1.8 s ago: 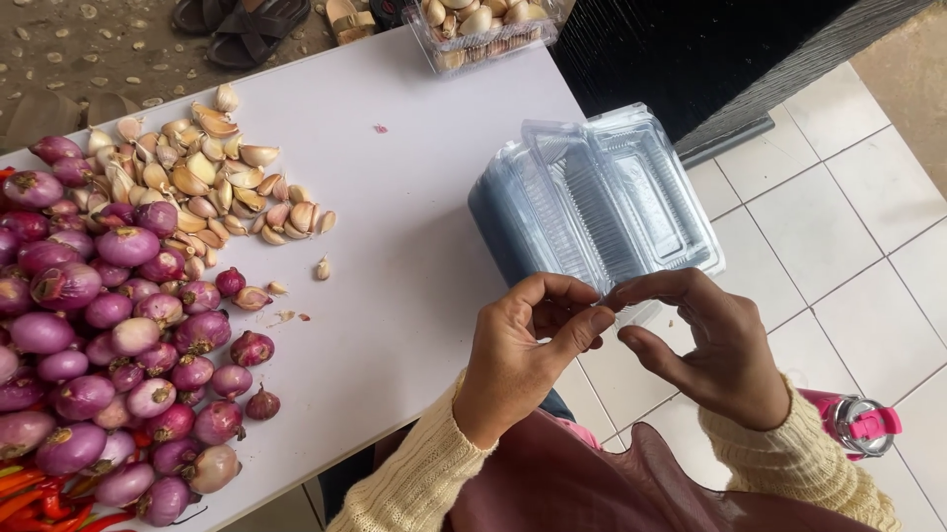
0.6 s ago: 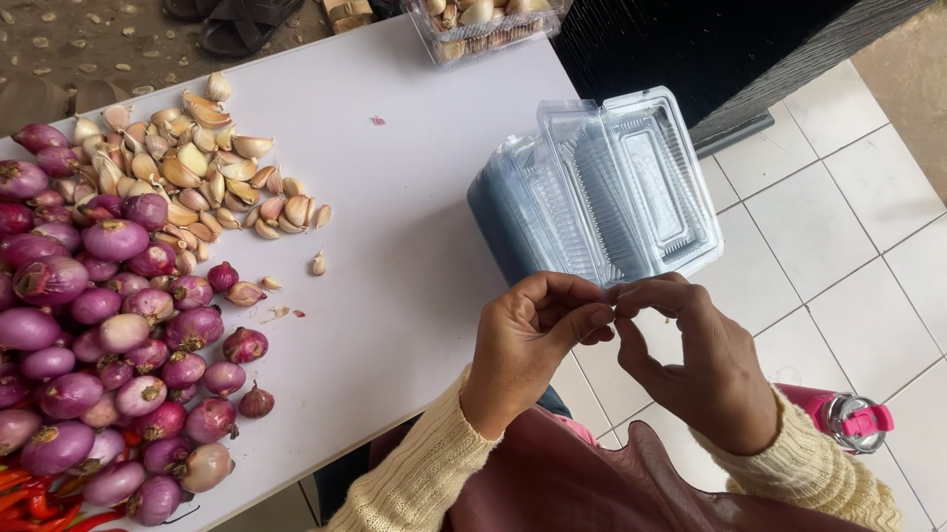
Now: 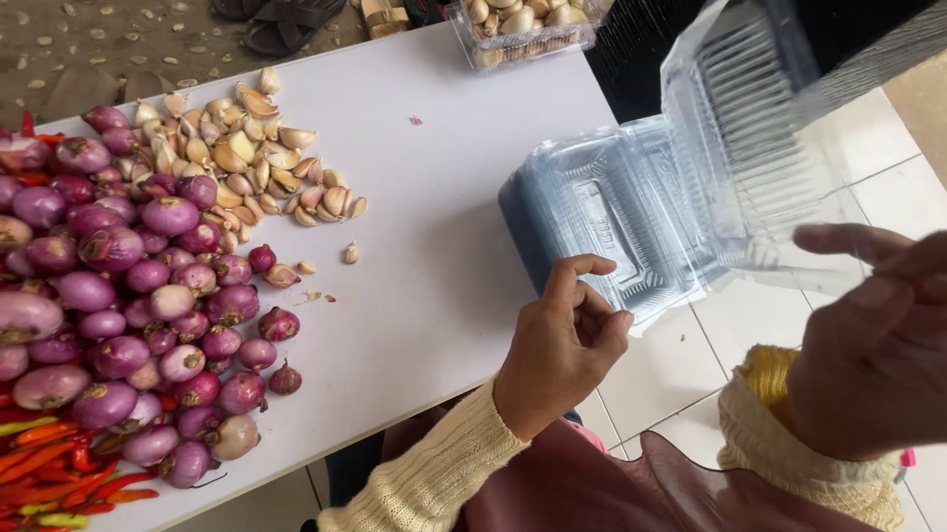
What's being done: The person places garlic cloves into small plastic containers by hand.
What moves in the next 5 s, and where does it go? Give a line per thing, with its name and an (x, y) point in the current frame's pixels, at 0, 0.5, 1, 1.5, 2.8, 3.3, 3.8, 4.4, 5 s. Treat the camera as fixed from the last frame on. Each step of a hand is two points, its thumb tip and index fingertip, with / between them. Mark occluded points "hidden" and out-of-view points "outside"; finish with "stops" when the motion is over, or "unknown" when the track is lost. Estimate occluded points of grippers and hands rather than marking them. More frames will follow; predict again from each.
clear plastic clamshell container: (758, 155) (360, 331) (398, 293) (386, 296) stops
garlic clove: (296, 137) (296, 137) (296, 137) (296, 137) (302, 134) (359, 367) (335, 352) stops
left hand: (625, 319)/(613, 274) (307, 380)/(349, 343) (365, 364)/(339, 330) (356, 375)/(312, 332) (353, 374)/(320, 332) (347, 372)/(325, 335) (347, 373)/(329, 338) (352, 379)/(325, 334) (350, 372)/(322, 334)
right hand: (889, 280)/(866, 307) (495, 400)/(469, 392) (503, 370)/(469, 369) (303, 166)/(283, 163) (314, 133)/(315, 125) (373, 366)/(377, 354) (286, 191)/(286, 182) (265, 112)/(256, 115) (235, 152)/(247, 141)

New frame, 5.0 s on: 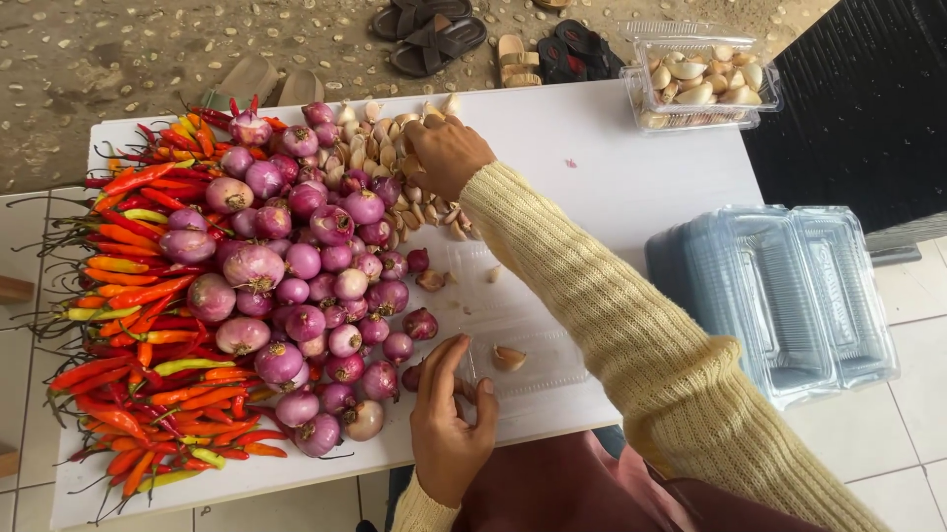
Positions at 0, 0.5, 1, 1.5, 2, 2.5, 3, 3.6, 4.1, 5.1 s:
clear plastic clamshell container: (518, 316) (518, 316) (518, 316) (518, 316) (518, 316) (518, 316) (518, 316) (538, 308) (537, 319) (537, 319)
garlic clove: hidden hidden hidden (481, 235) (536, 352) (528, 356) (513, 356) (526, 356) stops
left hand: (482, 383)/(467, 341) (480, 382)/(467, 340) (479, 382)/(468, 341) (482, 377)/(475, 344) (486, 375)/(484, 349) (484, 378)/(483, 347) (485, 377)/(474, 342) (484, 378)/(476, 346) (505, 382)/(476, 344) (483, 384)/(468, 346)
right hand: (407, 158)/(417, 151) (421, 186)/(422, 161) (406, 176)/(428, 170) (490, 240)/(506, 241) (552, 358)/(554, 348) (526, 375)/(536, 355) (519, 365)/(527, 358) (529, 285)/(530, 272) (598, 381)/(593, 362) (481, 228)/(502, 202)

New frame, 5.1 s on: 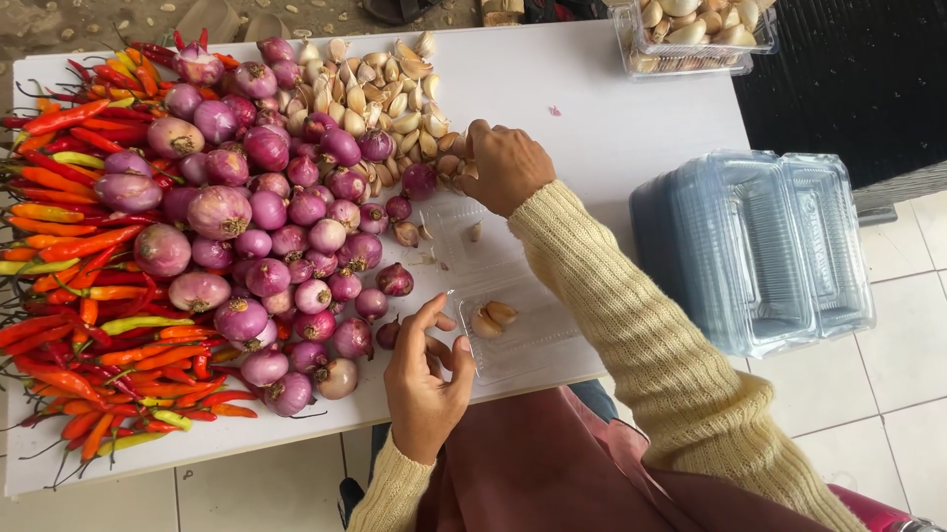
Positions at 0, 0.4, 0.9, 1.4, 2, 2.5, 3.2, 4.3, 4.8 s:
garlic clove: (426, 44) (426, 44) (426, 44) (426, 44) (426, 44) (426, 44) (426, 56) (446, 96) (448, 102)
right hand: (457, 181)/(479, 153) (493, 155)/(497, 140) (539, 323)/(526, 313) (529, 317)/(532, 308) (481, 193)/(484, 180) (441, 55)/(411, 27) (424, 93)/(417, 51) (462, 95)/(455, 89) (477, 103)/(450, 98)

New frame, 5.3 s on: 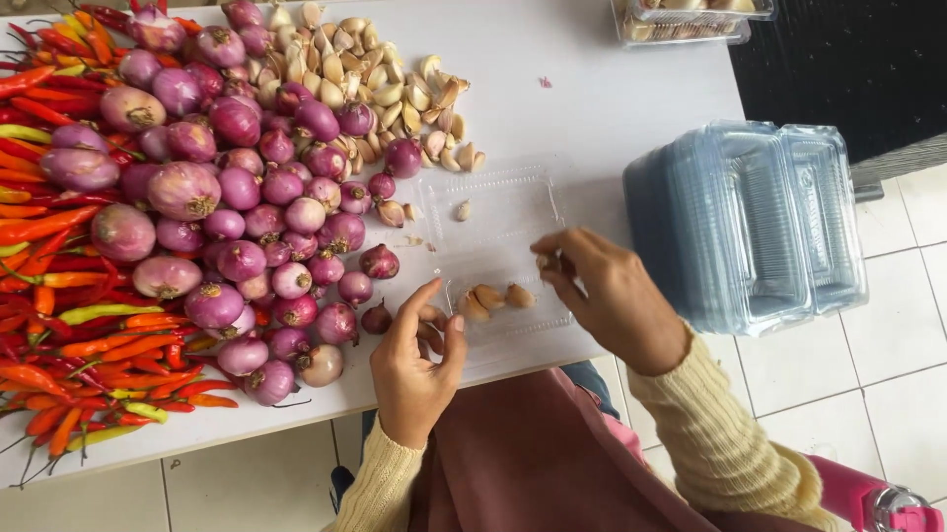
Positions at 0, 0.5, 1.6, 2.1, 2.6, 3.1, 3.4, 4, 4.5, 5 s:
garlic clove: (545, 262) (536, 282) (515, 276) stops
garlic clove: (448, 93) (448, 93) (455, 83) (559, 286) (553, 280) (547, 279) (543, 279) (532, 277) stops
garlic clove: hidden hidden hidden (450, 83) (450, 83) (450, 83) (450, 83) (487, 140) (528, 203) (548, 268)
left hand: (454, 318)/(439, 284) (456, 318)/(441, 287) (451, 319)/(440, 288) (454, 317)/(439, 280) (454, 318)/(442, 284) (451, 318)/(439, 287) (453, 318)/(442, 289) (450, 317)/(445, 292) (428, 315)/(439, 301) (429, 313)/(426, 288)
right hand: (548, 271)/(538, 253) (536, 291)/(539, 273) (474, 78)/(462, 70) (565, 300)/(568, 288) (561, 287)/(567, 279) (514, 193)/(513, 172) (476, 77)/(458, 55) (469, 88)/(461, 80) (537, 215)/(537, 199) (551, 284)/(556, 277)

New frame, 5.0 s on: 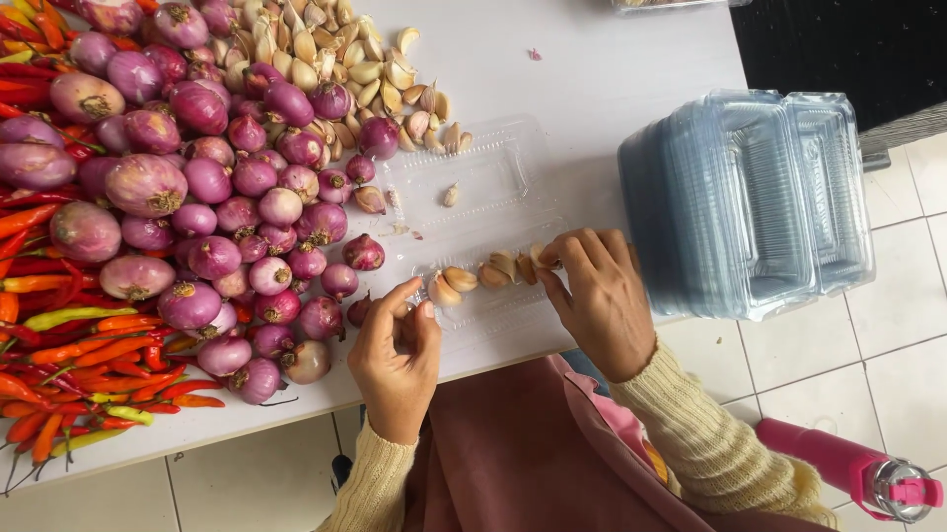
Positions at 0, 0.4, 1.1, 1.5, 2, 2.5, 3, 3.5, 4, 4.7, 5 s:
garlic clove: hidden hidden hidden hidden hidden hidden (465, 246) (450, 316) stops
left hand: (418, 306)/(414, 281) (424, 303)/(397, 270) (425, 308)/(403, 269) stops
right hand: (544, 272)/(549, 264) (559, 267)/(555, 267) (520, 282)/(522, 282) (437, 66)/(418, 54) (408, 76)/(398, 70) (413, 62)/(402, 68) (468, 242)/(462, 227) (449, 319)/(451, 308) (457, 299)/(460, 299) (389, 23)/(382, 22) (373, 44)/(391, 39)

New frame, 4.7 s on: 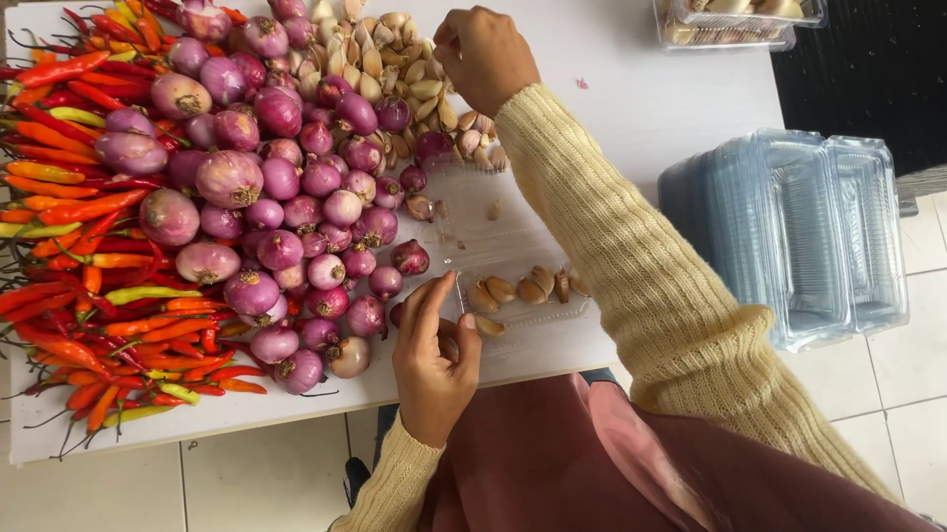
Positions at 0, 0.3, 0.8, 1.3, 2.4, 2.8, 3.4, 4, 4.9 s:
garlic clove: hidden hidden hidden (523, 267) (502, 313) stops
right hand: (448, 47)/(441, 45) (428, 65)/(446, 61) (461, 48)/(472, 54) (521, 271)/(525, 266) (513, 201)/(512, 192) (451, 40)/(442, 29) (432, 57)/(436, 35) (447, 19)/(443, 14) (522, 319)/(532, 313)

